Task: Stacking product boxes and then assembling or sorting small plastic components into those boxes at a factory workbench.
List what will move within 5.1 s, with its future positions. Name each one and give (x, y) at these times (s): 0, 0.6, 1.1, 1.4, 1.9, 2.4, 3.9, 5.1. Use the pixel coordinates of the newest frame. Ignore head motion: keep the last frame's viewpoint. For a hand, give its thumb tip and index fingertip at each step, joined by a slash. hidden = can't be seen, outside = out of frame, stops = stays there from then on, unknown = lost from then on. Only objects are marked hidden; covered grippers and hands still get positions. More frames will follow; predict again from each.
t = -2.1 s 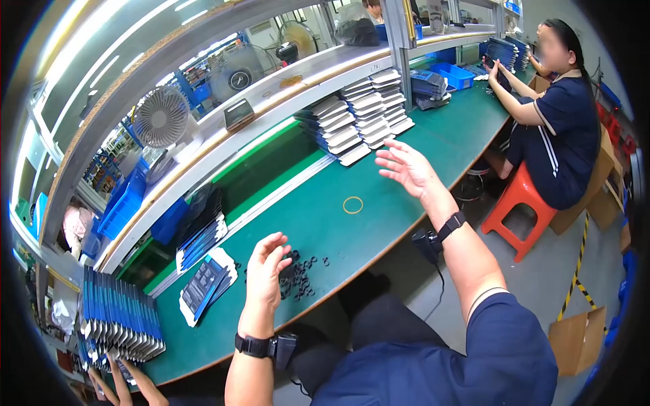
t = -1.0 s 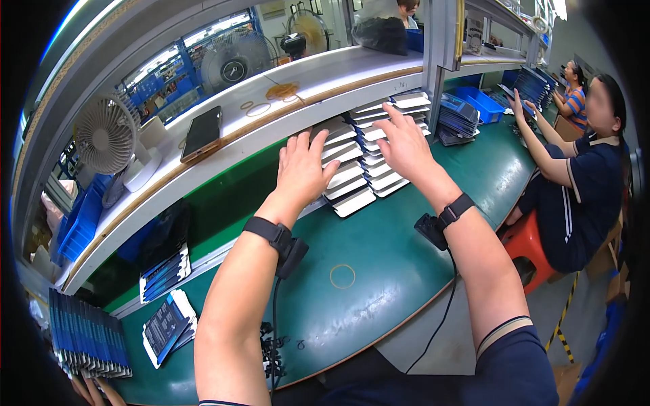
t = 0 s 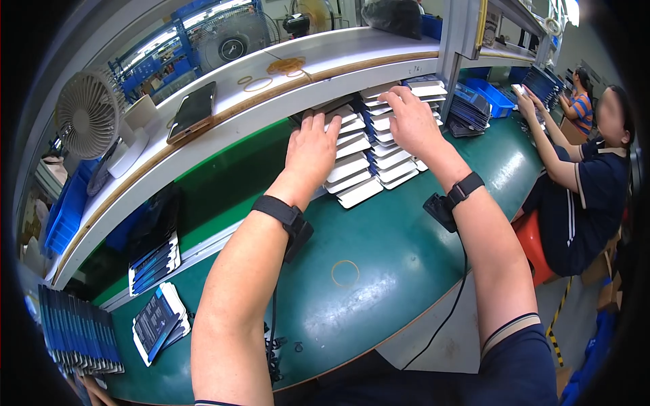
stack of flat blue product boxes: (370, 140) (368, 140) (367, 141) (369, 141) (377, 134) (377, 134) (372, 139) (370, 207)
left hand: (329, 143)/(334, 118) (325, 146)/(343, 121) (329, 147)/(346, 122) (327, 154)/(349, 126) (337, 162)/(359, 133) (299, 141)/(280, 137) (318, 145)/(308, 146) (297, 265)/(287, 241)
right hand: (393, 116)/(385, 98) (390, 111)/(386, 103) (387, 111)/(380, 106) (392, 113)/(388, 109) (415, 125)/(413, 122) (461, 112)/(450, 118) (427, 122)/(425, 128) (455, 199)/(448, 202)

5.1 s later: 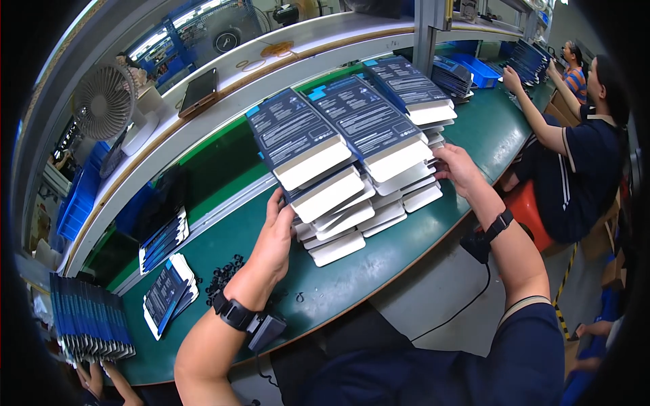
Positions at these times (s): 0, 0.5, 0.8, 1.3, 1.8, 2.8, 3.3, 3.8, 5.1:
stack of flat blue product boxes: (353, 154) (341, 178) (339, 193) (338, 194) (345, 186) (343, 174) (346, 171) stops
left hand: (293, 202)/(285, 190) (253, 239)/(261, 219) (212, 216)/(220, 200) (228, 179)/(248, 157) (239, 209)/(262, 205) (269, 216)/(284, 211) (263, 217)/(275, 212) (270, 220)/(278, 213) (276, 219)/(289, 213)
right hand: (432, 149)/(428, 153) (430, 181)/(425, 181) (473, 137)/(455, 130) (448, 102)/(410, 101) (445, 128)/(419, 135) (424, 145)/(405, 150) (441, 131)/(428, 135) (432, 143)/(422, 151) (432, 134)/(414, 151)

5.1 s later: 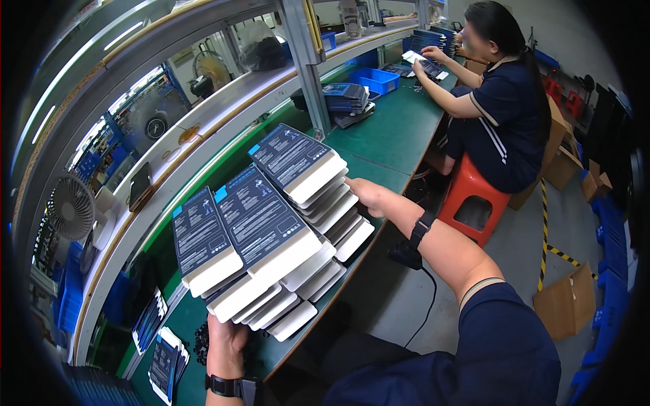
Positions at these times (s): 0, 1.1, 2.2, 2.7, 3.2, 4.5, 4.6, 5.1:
stack of flat blue product boxes: (269, 230) (276, 239) (267, 247) (258, 255) (229, 256) hidden hidden hidden
left hand: (224, 290)/(234, 282) (210, 288)/(232, 282) (217, 306)/(234, 295) (207, 315)/(221, 301) (189, 321)/(200, 306) unknown
right hand: (336, 172)/(331, 191) (335, 181)/(330, 193) (344, 188)/(328, 199) (330, 190)/(313, 203) (303, 186)/(286, 200) outside unknown

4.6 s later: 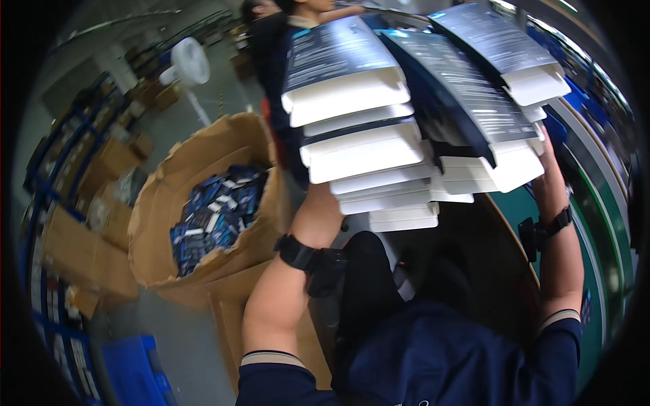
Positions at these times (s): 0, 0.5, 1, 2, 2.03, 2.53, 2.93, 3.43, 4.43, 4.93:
stack of flat blue product boxes: (421, 117) (193, 175) (219, 180) hidden hidden hidden hidden hidden hidden hidden
single flat blue product box: (596, 307) (596, 307) (596, 307) (596, 307) (596, 307) (609, 244) (584, 199) (574, 178) (236, 157) hidden
left hand: (353, 174)/(368, 162) (172, 224)/(178, 216) (190, 205)/(190, 215) (518, 181)/(526, 157) (522, 184)/(531, 162) (556, 227)/(568, 212) (567, 217)/(567, 217) (569, 191)/(568, 203) (257, 167)/(261, 164) (323, 145)/(321, 141)
right hand: (525, 117)/(503, 116) (240, 116)/(232, 139) (265, 143)/(268, 146) (592, 274)/(612, 266) (589, 279)/(609, 273) (590, 263)/(606, 260) (576, 239)/(597, 226) (581, 239)/(593, 232) (569, 254)/(575, 241) (564, 231)/(574, 219)

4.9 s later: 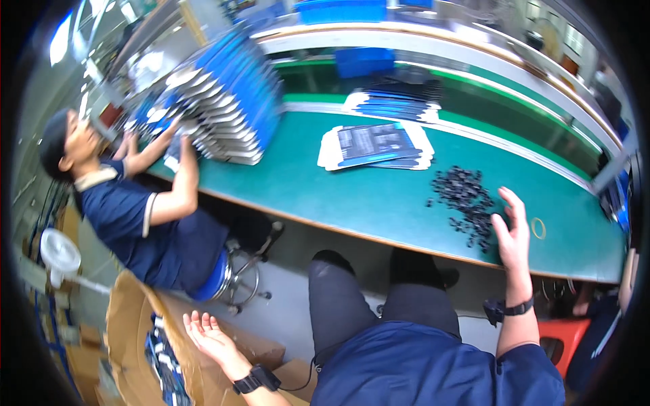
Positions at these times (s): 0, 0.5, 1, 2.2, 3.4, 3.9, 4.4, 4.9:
pile of small black plastic clips: (466, 203) (466, 203) (473, 189) (477, 199) stops
left hand: (190, 324)/(187, 314) (426, 241)/(436, 197) (485, 201)/(485, 157) (399, 112)/(402, 104) (319, 294)/(324, 289) (343, 293)/(347, 288) (365, 236)/(364, 238) (363, 241)/(360, 238)
right hand: (497, 219)/(504, 193) (476, 230)/(491, 182) (489, 182)/(487, 152) (483, 143)/(478, 127) (465, 247)/(458, 240) (466, 247)/(458, 241) (465, 243)/(457, 238) (457, 240)/(451, 237)

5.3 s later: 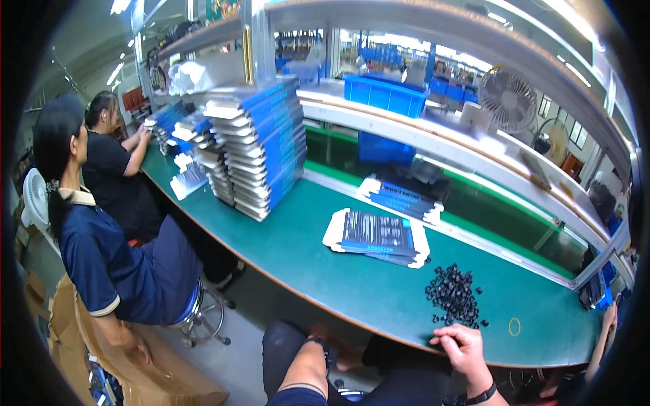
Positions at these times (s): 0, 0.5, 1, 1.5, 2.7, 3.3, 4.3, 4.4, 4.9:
left hand: (326, 334)/(323, 333) (339, 361)/(344, 358) (342, 375)/(352, 368) (362, 368)/(372, 363) (331, 393)/(338, 385) (354, 401)/(358, 396) outside outside (281, 378)/(286, 375)
right hand: (440, 339)/(435, 336) (451, 351)/(445, 350) (435, 351)/(429, 347) (434, 345)/(429, 340) (450, 373)/(450, 369) (425, 392)/(424, 390) (380, 314)/(375, 311) (381, 313)/(376, 310) (371, 324)/(364, 325)

